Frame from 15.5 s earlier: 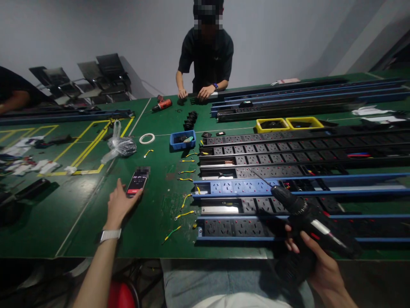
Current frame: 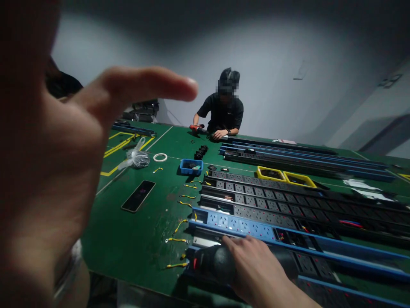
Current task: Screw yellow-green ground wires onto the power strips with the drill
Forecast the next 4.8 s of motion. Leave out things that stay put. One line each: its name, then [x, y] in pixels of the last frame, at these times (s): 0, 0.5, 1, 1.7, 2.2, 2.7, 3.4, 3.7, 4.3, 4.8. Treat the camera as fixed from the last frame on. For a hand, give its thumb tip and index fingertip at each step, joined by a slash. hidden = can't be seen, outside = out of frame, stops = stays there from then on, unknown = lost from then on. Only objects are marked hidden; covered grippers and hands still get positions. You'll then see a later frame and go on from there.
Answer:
black cordless drill: [218, 264] [218, 258] [217, 254] [197, 231] [188, 239] [190, 242] [194, 235] [194, 234] [198, 231] [193, 235]
right hand: [238, 268]/[223, 248] [240, 265]/[225, 248] [231, 256]/[225, 243] [211, 227]/[208, 227] [198, 227]/[199, 228] [203, 229]/[202, 228] [206, 227]/[204, 228] [206, 226]/[204, 228] [209, 225]/[208, 228] [203, 243]/[202, 233]

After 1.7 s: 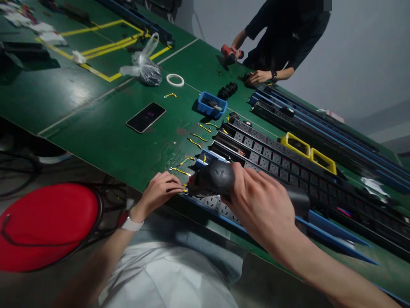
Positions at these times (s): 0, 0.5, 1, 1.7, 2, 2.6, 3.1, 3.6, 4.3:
black cordless drill: [217, 179] [207, 184] [207, 187] [213, 181] [212, 180] [217, 179] [211, 181] stops
right hand: [235, 180]/[231, 179] [224, 177]/[222, 177] [227, 180]/[224, 178] [228, 179]/[226, 178] [229, 178]/[226, 179] [232, 177]/[231, 180] [221, 192]/[222, 182] [227, 179]/[225, 174] [228, 176]/[226, 173]

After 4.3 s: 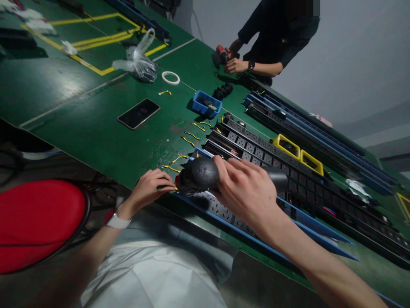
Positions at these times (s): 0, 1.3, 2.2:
black cordless drill: [201, 175] [181, 165] [197, 171]
left hand: [175, 188]/[173, 188] [176, 141]/[180, 149] [196, 128]/[193, 129]
right hand: [218, 173]/[215, 169] [194, 166]/[201, 167] [211, 169]/[208, 158]

